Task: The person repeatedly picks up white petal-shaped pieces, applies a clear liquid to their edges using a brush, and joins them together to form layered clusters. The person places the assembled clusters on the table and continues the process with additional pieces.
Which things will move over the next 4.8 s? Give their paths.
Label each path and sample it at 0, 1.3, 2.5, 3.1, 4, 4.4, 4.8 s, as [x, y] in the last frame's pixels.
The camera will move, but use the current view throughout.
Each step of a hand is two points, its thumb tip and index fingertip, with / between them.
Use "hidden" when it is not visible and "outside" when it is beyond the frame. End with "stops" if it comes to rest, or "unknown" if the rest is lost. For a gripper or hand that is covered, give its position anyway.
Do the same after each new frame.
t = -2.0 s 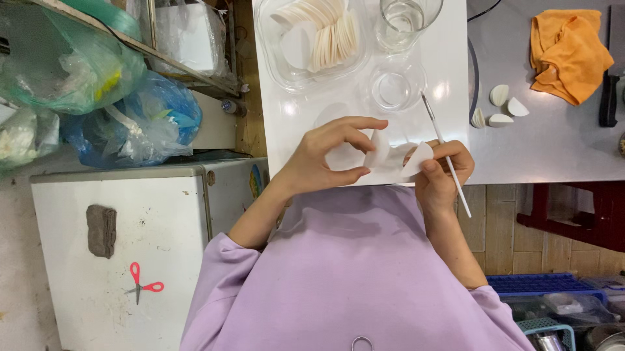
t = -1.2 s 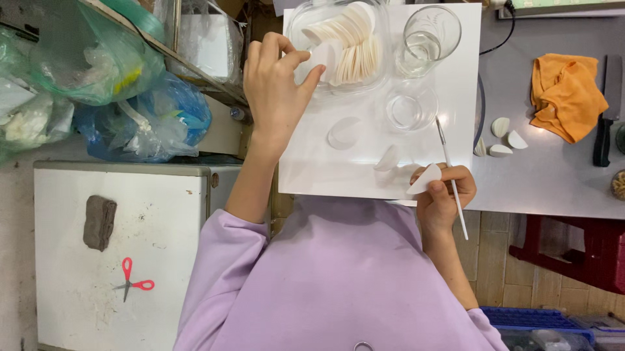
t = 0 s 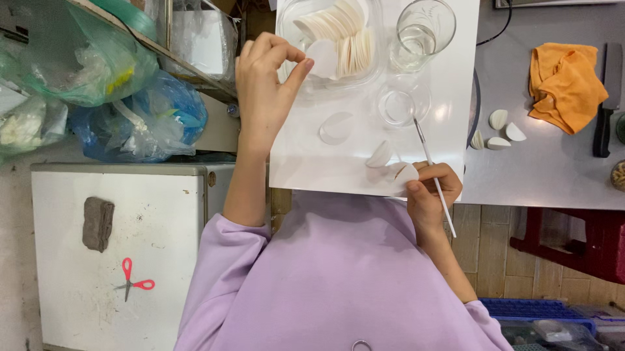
thin white brush: [435, 177] [437, 163] [411, 160] [445, 174] [376, 150] [442, 146] [438, 157]
layered white petal cluster: [406, 174] [397, 155] [379, 161] [393, 165] [383, 172] [377, 175] hidden
white petal piece: [336, 128] [336, 128] [336, 128] [336, 128] [334, 145] [371, 140] [370, 158]
white petal piece: [321, 58] [387, 150] [373, 161] hidden hidden hidden hidden
left hand: [315, 67]/[304, 67] [377, 160]/[370, 163] [370, 169]/[344, 156] [373, 172]/[372, 151] outside [346, 189]/[340, 157] [362, 146]/[369, 133]
right hand: [412, 181]/[418, 178] [392, 152]/[410, 154] [374, 153]/[383, 152] [421, 161]/[424, 159] [352, 158]/[365, 153] [399, 142]/[417, 139] [395, 159]/[419, 150]

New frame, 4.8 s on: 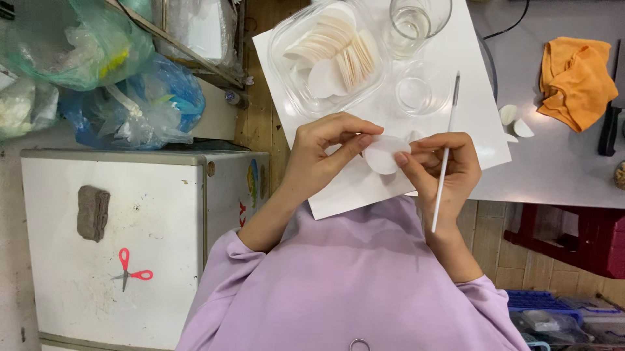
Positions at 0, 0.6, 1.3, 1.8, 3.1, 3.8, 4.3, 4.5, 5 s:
thin white brush: [446, 152] [433, 166] [422, 168] [413, 163] [447, 166] [433, 203] outside outside [484, 202]
white petal piece: [386, 154] [385, 152] [379, 152] [363, 159] [403, 175] [393, 181] [367, 173] [356, 170] [371, 169]
white petal piece: [323, 78] [323, 78] [326, 109] [362, 155] hidden hidden hidden hidden hidden
left hand: [369, 140]/[377, 126] [369, 144]/[374, 126] [325, 107]/[315, 103] [363, 150]/[353, 126] [392, 193]/[402, 170] [370, 194]/[384, 166] [348, 173]/[360, 167] [338, 169]/[350, 165] [347, 162]/[364, 159]
right hand: [401, 153]/[427, 145] [403, 151]/[414, 141] [395, 150]/[405, 142] [380, 160]/[392, 148] [409, 167]/[415, 157] [390, 201]/[397, 195] outside outside [449, 218]/[432, 183]

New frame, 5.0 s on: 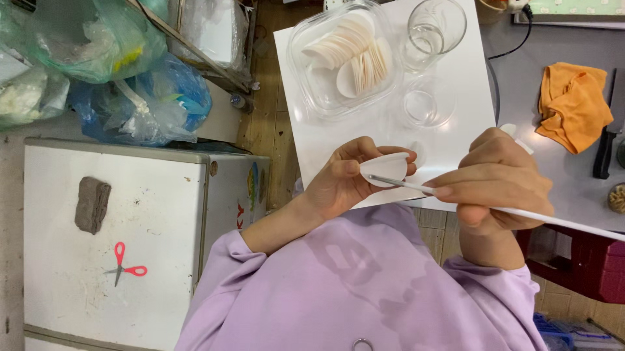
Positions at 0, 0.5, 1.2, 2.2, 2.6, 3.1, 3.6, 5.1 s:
thin white brush: [493, 207] [507, 205] [409, 172] [449, 189] [448, 193] [456, 169] [430, 169] [449, 190]
layered white petal cluster: [397, 162] [397, 162] [397, 162] [387, 177] [386, 181] [391, 166] [371, 175] [343, 150]
white petal piece: [384, 170] [380, 175] [320, 136] [379, 180] [381, 184] hidden hidden hidden
left hand: [357, 164]/[372, 162] [353, 170]/[371, 167] [299, 142]/[318, 127] [363, 188]/[360, 150] [365, 198]/[371, 174] [372, 179]/[381, 166] [374, 177]/[369, 165] [332, 141]/[340, 133]
right hand: [459, 221]/[442, 187] [454, 202]/[451, 178] [406, 176]/[388, 163] [394, 186]/[394, 182] [395, 187]/[396, 186] [397, 173]/[402, 167] [379, 178]/[387, 170] [426, 173]/[422, 168]

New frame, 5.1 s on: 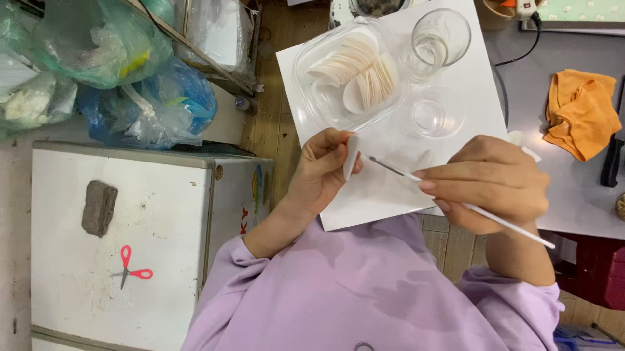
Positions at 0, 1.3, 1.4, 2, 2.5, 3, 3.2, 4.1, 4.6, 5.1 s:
thin white brush: [459, 201] [451, 184] [455, 185] [452, 190] [449, 190] [465, 183] [451, 179] [449, 180] [438, 181] [437, 167]
layered white petal cluster: [351, 156] [420, 194] [424, 192] [421, 196] [417, 194] [417, 177] [401, 165] [399, 157] [389, 162] [388, 158]
white petal piece: [353, 96] [353, 96] [353, 96] [354, 98] [352, 97] [371, 122] [394, 159] [395, 158] hidden hidden
left hand: [339, 148]/[347, 140] [359, 148]/[365, 138] [343, 113]/[355, 100] [345, 108]/[360, 86] [346, 106]/[350, 96] [357, 122]/[347, 126] [379, 161]/[366, 165] [394, 173]/[383, 174] [385, 157]/[378, 141] [394, 160]/[393, 147]
right hand: [435, 183]/[432, 179] [427, 192]/[426, 185] [435, 192]/[431, 183] [428, 197]/[426, 187] [424, 193]/[424, 187] [426, 179]/[439, 175] [410, 172]/[424, 169] [408, 160]/[423, 162] [401, 164]/[414, 162] [392, 163]/[408, 156]

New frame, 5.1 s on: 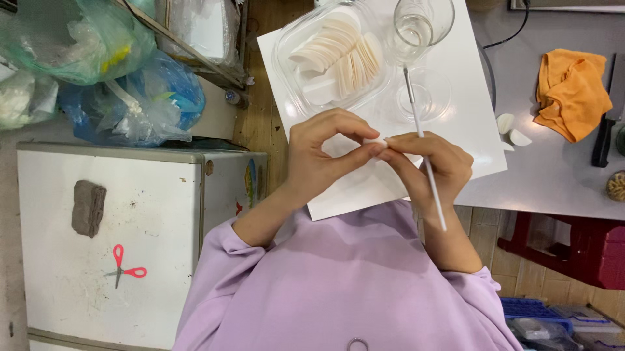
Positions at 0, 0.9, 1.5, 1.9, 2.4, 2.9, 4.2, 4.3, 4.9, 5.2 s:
thin white brush: [425, 151] [468, 147] [469, 159] [434, 169] [429, 170] [458, 169] [437, 180] [440, 180] [500, 203] [557, 217]
layered white petal cluster: [375, 144] [417, 151] [423, 161] [400, 190] [397, 191] [406, 170] [400, 181] [403, 183] [461, 206] [513, 206]
left hand: [380, 146]/[378, 132] [404, 266]/[417, 250] [403, 177]/[410, 149] [399, 183]/[408, 165] [399, 203]/[403, 172] [409, 193]/[419, 154] [382, 213]/[394, 161] [383, 212]/[396, 164] [462, 218]/[472, 188] [520, 226]/[526, 184]
right hand: [380, 149]/[395, 142] [430, 150]/[444, 151] [434, 162]/[448, 163] [409, 179]/[416, 174] [405, 182]/[412, 180] [414, 177]/[431, 165] [410, 207]/[425, 190] [414, 210]/[427, 191] [477, 235]/[479, 212] [532, 244]/[536, 226]

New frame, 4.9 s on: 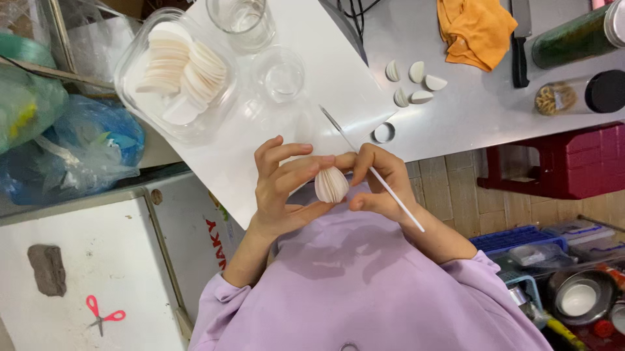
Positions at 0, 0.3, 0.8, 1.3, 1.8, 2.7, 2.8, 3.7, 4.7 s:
thin white brush: [372, 170] [437, 166] [497, 138] [432, 52] [469, 50] [279, 148] [260, 142] [304, 139] [276, 135]
layered white petal cluster: [331, 184] [387, 169] [441, 136] [421, 48] stops
white petal piece: hidden hidden hidden hidden hidden [198, 149] [207, 155] [259, 147] [242, 163]
white petal piece: hidden hidden hidden hidden hidden [150, 89] [150, 89] [150, 80] [228, 160]
left hand: [343, 195]/[317, 167] [404, 185]/[376, 147] [452, 167]/[435, 120] [325, 174]/[307, 167] [254, 181]/[243, 173] [180, 151]/[186, 132] [193, 164]/[202, 145] [167, 90]/[156, 88] [211, 162]/[217, 149]
right hand: [353, 208]/[360, 183] [416, 200]/[423, 181] [458, 141]/[476, 132] [413, 48]/[429, 40] [466, 65]/[441, 29] [238, 154]/[247, 125] [225, 169]/[226, 126] [270, 144]/[276, 142] [267, 160]/[266, 152]

